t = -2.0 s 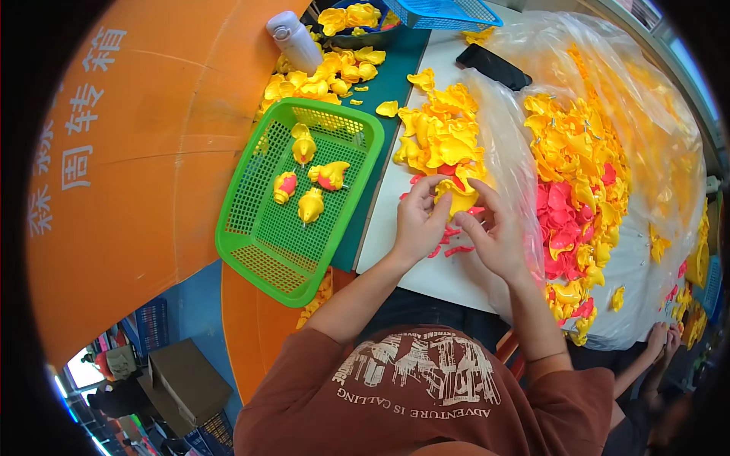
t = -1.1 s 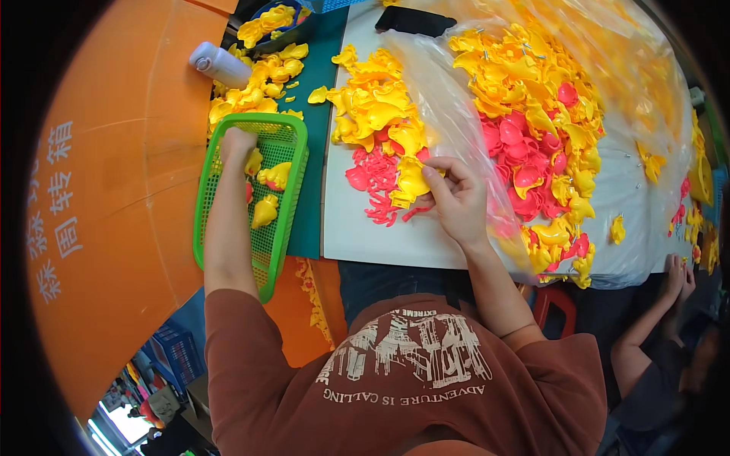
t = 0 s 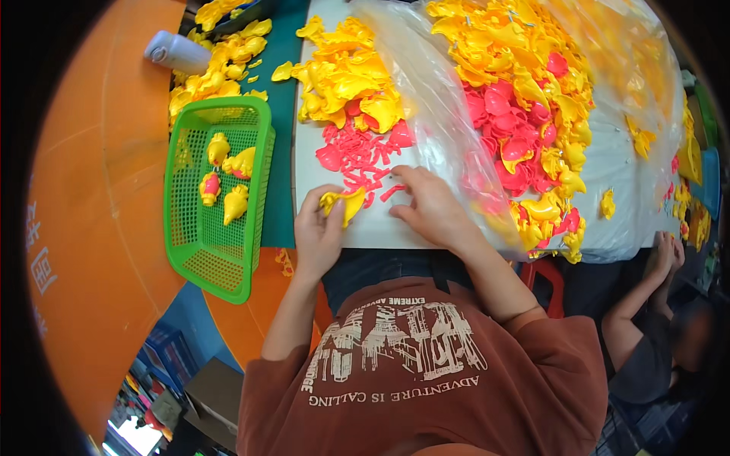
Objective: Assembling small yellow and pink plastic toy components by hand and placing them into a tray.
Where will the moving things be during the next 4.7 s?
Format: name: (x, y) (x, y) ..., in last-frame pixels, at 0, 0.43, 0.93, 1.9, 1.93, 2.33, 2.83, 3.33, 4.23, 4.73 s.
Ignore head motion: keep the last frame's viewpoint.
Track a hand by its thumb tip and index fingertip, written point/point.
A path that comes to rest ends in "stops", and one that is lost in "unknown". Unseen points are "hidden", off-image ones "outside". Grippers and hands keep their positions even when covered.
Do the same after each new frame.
yellow toy shell half: (344, 204) (364, 192) (447, 165) (434, 169) (435, 169) (433, 168) (428, 180) (430, 181) (394, 159) (335, 176)
yellow shell half with metal pin: hidden hidden hidden hidden hidden hidden (393, 103) (397, 135) hidden hidden
left hand: (346, 203)/(346, 190) (360, 190)/(366, 182) (439, 169)/(445, 154) (420, 165)/(428, 154) (420, 165)/(429, 154) (419, 165)/(428, 154) (413, 180)/(422, 166) (416, 178)/(425, 167) (387, 150)/(392, 140) (328, 173)/(328, 164)
right hand: (392, 198)/(390, 169) (472, 117)/(472, 102) (505, 100)/(505, 89) (469, 74)/(466, 70) (468, 72)/(466, 68) (472, 27)/(470, 23) (408, 82)/(407, 76) (472, 85)/(473, 84) (426, 112)/(419, 107) (391, 121)/(397, 118)

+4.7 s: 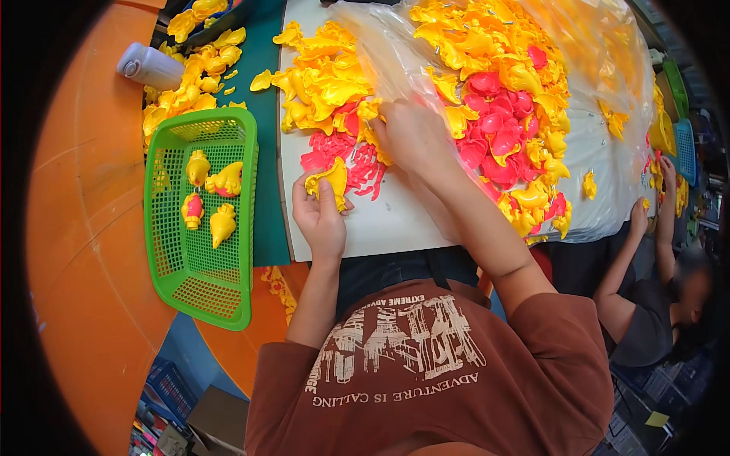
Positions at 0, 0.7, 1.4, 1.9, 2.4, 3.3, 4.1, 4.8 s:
yellow toy shell half: (331, 182) (324, 192) (363, 194) (372, 211) (372, 220) (332, 206) (348, 217) (300, 216)
small metal pin: hidden hidden (360, 166) (360, 187) (337, 189) (309, 191) (325, 190) (276, 201)
small pink plastic strip: hidden hidden hidden hidden hidden hidden (335, 195) (292, 198)
left hand: (324, 180)/(323, 171) (319, 188)/(316, 179) (352, 185)/(354, 174) (357, 199)/(369, 189) (361, 199)/(372, 190) (302, 198)/(320, 189) (320, 199)/(334, 195) (268, 211)/(287, 201)
right hand: (383, 123)/(388, 121) (358, 157)/(356, 153) (366, 170)/(358, 156) (375, 189)/(367, 182) (374, 196)/(364, 194) (347, 159)/(349, 150) (350, 196)/(338, 189) (338, 164)/(319, 157)

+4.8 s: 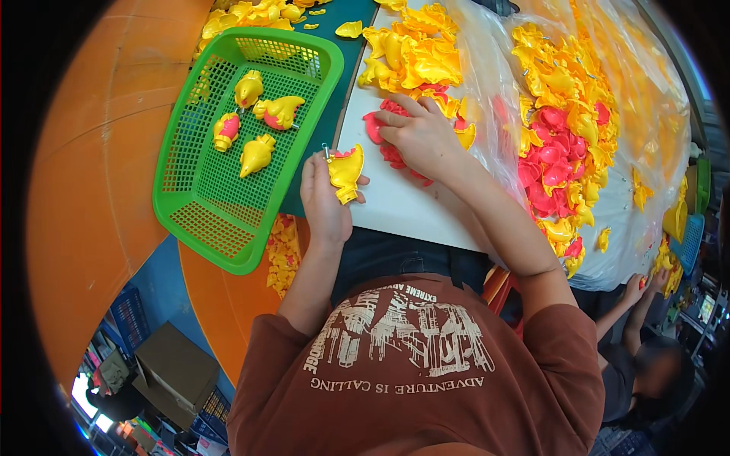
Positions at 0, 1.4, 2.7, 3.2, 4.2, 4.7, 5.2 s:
yellow toy shell half: (346, 173) (429, 151) (414, 171) (418, 186) stops
small metal pin: (326, 150) (408, 136) hidden hidden (407, 131) stops
pink oval toy piece: (375, 125) (421, 163) (394, 170) (396, 183) (405, 158) (407, 159) (411, 169)
yellow toy shell half: hidden hidden hidden hidden (436, 148) (436, 153) (419, 155)
left hand: (314, 157)/(337, 154) (386, 138)/(425, 123) (374, 140)/(416, 139) (381, 148)/(419, 158) (386, 125)/(426, 127) (381, 128)/(421, 128) (387, 137)/(423, 126)
right hand: (399, 138)/(383, 124) (432, 176)/(430, 171) (406, 137)/(401, 129) (399, 159)/(395, 154) (437, 133)/(432, 117) (439, 168)/(445, 131) (425, 180)/(427, 144)

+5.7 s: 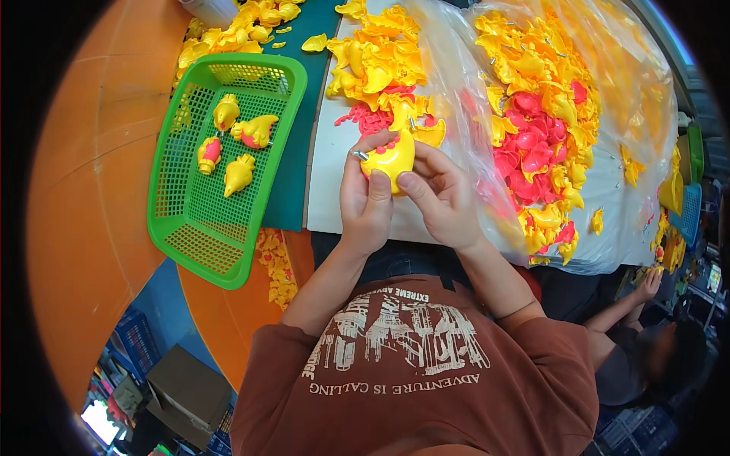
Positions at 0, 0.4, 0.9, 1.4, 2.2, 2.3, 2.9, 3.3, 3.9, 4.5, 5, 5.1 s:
yellow toy shell half: (388, 166) (400, 187) (407, 191) (256, 132) stops
small metal pin: (360, 155) (383, 183) (392, 182) hidden hidden hidden hidden hidden hidden hidden hidden hidden
small pink plastic strip: (386, 146) (403, 174) (411, 178) hidden hidden hidden hidden hidden hidden hidden hidden hidden
yellow toy shell half: (389, 162) (398, 185) (404, 190) (253, 139) stops
yellow shell half with metal pin: (429, 132) (429, 132) (429, 132) (432, 142) (364, 168) (366, 168) (354, 172) (380, 178) (372, 177) (392, 183) (381, 189) (370, 184)
small pink plastic strip: hidden hidden hidden hidden hidden hidden hidden (387, 156) (396, 142) (392, 160) (384, 168) (369, 158)
left hand: (375, 167)/(385, 135) (393, 187)/(393, 156) (414, 197)/(403, 168) (372, 139)/(350, 111) (365, 162)/(367, 156) (366, 162)/(369, 156) (356, 165)/(358, 159) (380, 172)/(382, 164) (373, 170)/(375, 164) (394, 171)/(394, 162) (382, 178)/(387, 170) (369, 171)/(374, 162)
right hand: (404, 175)/(396, 138) (416, 157)/(410, 166) (423, 146)/(411, 167) (441, 128)/(453, 110) (402, 142)/(400, 136) (403, 142)/(401, 136) (401, 154)/(401, 145) (402, 157)/(401, 147) (404, 149)/(403, 142) (409, 168)/(403, 154) (396, 177)/(388, 163) (389, 167)/(384, 150)

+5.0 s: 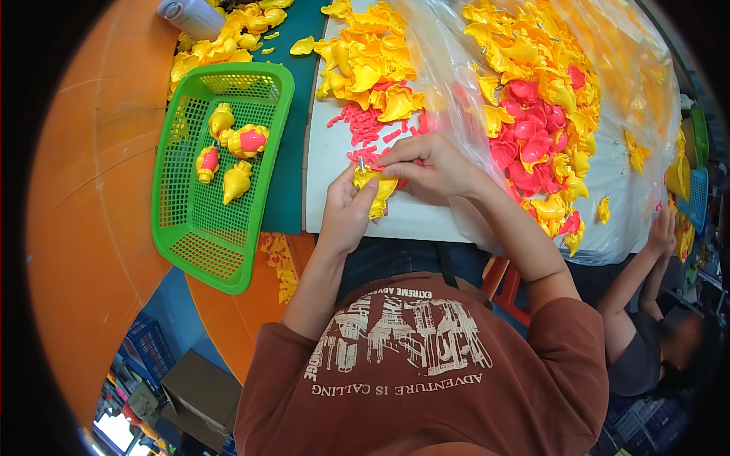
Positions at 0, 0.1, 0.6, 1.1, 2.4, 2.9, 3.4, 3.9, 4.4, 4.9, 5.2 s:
yellow shell half with metal pin: (376, 188) (365, 184) (350, 165) (357, 161) (379, 163) (377, 145) (377, 139) (389, 140) (393, 150) (357, 165) (371, 160)
small pink plastic strip: (378, 168) (363, 158) (343, 146) (349, 141) hidden hidden hidden hidden hidden (349, 148) (365, 140)
pink oval toy piece: hidden hidden (390, 102) (392, 100) hidden (389, 167) (388, 155) (379, 158) (379, 167) (341, 175) (354, 167)
yellow toy shell half: (398, 105) (398, 105) (421, 98) hidden (411, 139) stops
left hand: (376, 178)/(382, 169) (363, 171)/(368, 162) (340, 156)/(348, 145) (330, 147)/(357, 140) (372, 143)/(379, 127) (361, 136)/(375, 117) (337, 133)/(375, 111) (342, 137)/(385, 114) (349, 141)/(392, 123) (313, 153)/(360, 142) (323, 144)/(379, 140)
right hand: (389, 176)/(381, 162) (382, 166)/(376, 149) (436, 102)/(434, 88) (397, 115)/(397, 108) (383, 170)/(392, 158) (387, 179)/(391, 163) (399, 170)/(395, 161) (395, 168)/(393, 160) (394, 182)/(392, 171) (419, 161)/(426, 122) (420, 154)/(423, 120)

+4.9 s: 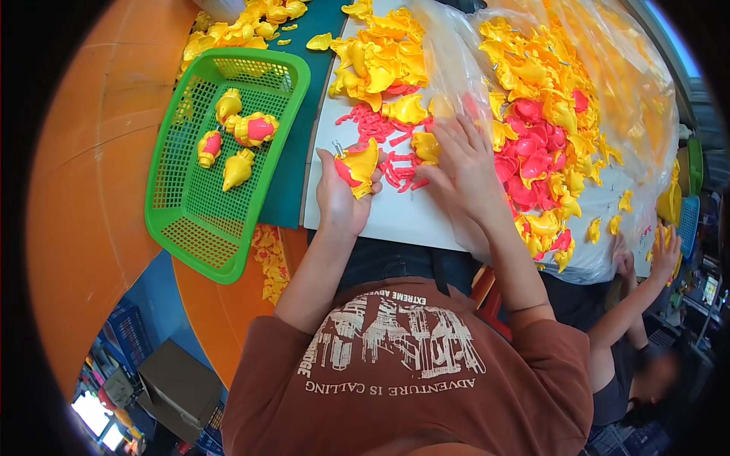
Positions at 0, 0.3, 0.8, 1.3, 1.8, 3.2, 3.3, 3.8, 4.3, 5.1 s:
yellow shell half with metal pin: (362, 165) (377, 162) (383, 182) (390, 190) (394, 189) (401, 180) (399, 174) (374, 168) (318, 162) (228, 158)
small pink plastic strip: (356, 147) (373, 141) hidden hidden hidden (402, 163) (402, 159) hidden hidden hidden
pink oval toy piece: (346, 173) (360, 167) (376, 182) (383, 184) (387, 181) hidden hidden hidden hidden hidden
yellow toy shell half: (425, 146) (430, 140) (390, 174) (399, 180) (401, 175) (405, 176) (402, 172) (377, 166) (316, 159) (230, 155)
yellow toy shell half: (405, 109) (405, 109) (405, 109) (405, 109) (405, 109) (405, 109) (405, 109) (405, 109) (405, 109) (372, 142)
left hand: (320, 149)/(366, 143) (331, 140)/(386, 143) (341, 145)/(392, 142) (339, 147)/(398, 140) (344, 144)/(404, 140) (407, 182)/(398, 161) (403, 178)/(396, 158) (375, 176)/(363, 153) (290, 131)/(252, 114) (357, 137)/(375, 126)
right hand: (423, 167)/(434, 130) (426, 160)/(433, 128) (394, 200)/(393, 165) (402, 210)/(401, 171) (405, 205)/(405, 163) (426, 151)/(416, 157) (424, 145)/(413, 154) (393, 131)/(383, 146) (395, 93)/(397, 74) (390, 175)/(389, 163)

